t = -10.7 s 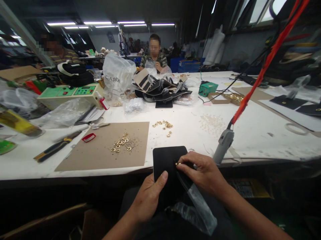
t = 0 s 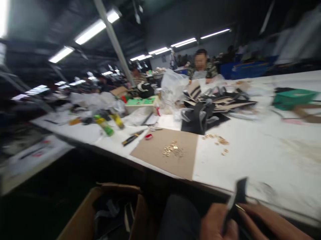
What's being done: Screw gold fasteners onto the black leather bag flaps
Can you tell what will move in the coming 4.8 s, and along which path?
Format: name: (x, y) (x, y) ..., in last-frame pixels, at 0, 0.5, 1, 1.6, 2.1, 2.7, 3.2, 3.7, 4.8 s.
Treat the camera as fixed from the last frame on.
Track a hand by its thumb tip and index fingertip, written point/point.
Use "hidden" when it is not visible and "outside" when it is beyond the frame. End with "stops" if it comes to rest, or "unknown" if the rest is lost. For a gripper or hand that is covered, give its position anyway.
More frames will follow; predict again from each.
black leather flap with striped beige back: (236, 207) (238, 219) (240, 233) outside outside (254, 239) (232, 219) (230, 220) (230, 187)
gold ring fastener: hidden hidden hidden outside outside (246, 227) hidden hidden hidden

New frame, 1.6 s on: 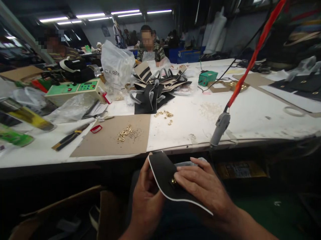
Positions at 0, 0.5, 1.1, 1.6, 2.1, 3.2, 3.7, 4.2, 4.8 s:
black leather flap with striped beige back: (173, 183) (179, 194) (177, 173) (173, 170) (174, 171) (174, 149) (174, 160) (171, 171) (172, 174)
gold ring fastener: (174, 181) (176, 185) (174, 169) hidden hidden hidden hidden hidden hidden
left hand: (174, 183)/(154, 159) (171, 186)/(168, 190) (171, 174)/(170, 169) (168, 147)/(167, 141) (166, 143)/(161, 129) (172, 143)/(171, 138) (172, 145)/(172, 139) stops
right hand: (188, 195)/(176, 179) (188, 200)/(175, 183) (180, 175)/(172, 169) (172, 144)/(173, 144) (172, 142)/(173, 142) (228, 118)/(225, 118) (229, 125)/(228, 126) unknown

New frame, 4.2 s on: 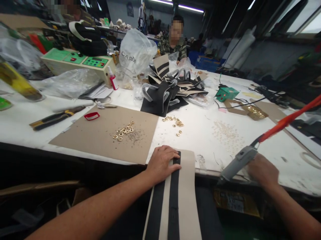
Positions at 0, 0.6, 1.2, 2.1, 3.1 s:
grey hanging electric screwdriver: (239, 163) (239, 163) (239, 163) (235, 160) (206, 138)
black leather flap with striped beige back: (173, 200) (174, 205) (174, 205) (174, 201) (176, 206)

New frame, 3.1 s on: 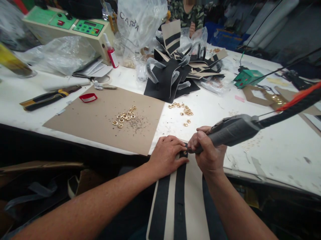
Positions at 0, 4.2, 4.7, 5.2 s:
grey hanging electric screwdriver: (228, 133) (256, 158) stops
right hand: (198, 132)/(200, 132) (111, 129)/(115, 128) unknown

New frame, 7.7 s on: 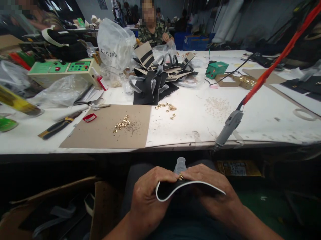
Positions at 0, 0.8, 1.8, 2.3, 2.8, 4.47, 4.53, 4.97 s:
grey hanging electric screwdriver: (229, 128) (229, 128) (229, 128) (229, 128) (229, 128) (227, 128) (226, 127) (206, 110)
black leather flap with striped beige back: (186, 190) (175, 165) (176, 148) (173, 163) stops
left hand: (178, 186)/(178, 185) (168, 137)/(165, 123) (172, 138)/(170, 132) (173, 142)/(172, 135) stops
right hand: (191, 186)/(181, 179) (175, 137)/(175, 138) (233, 114)/(235, 114) (236, 126)/(239, 128) unknown

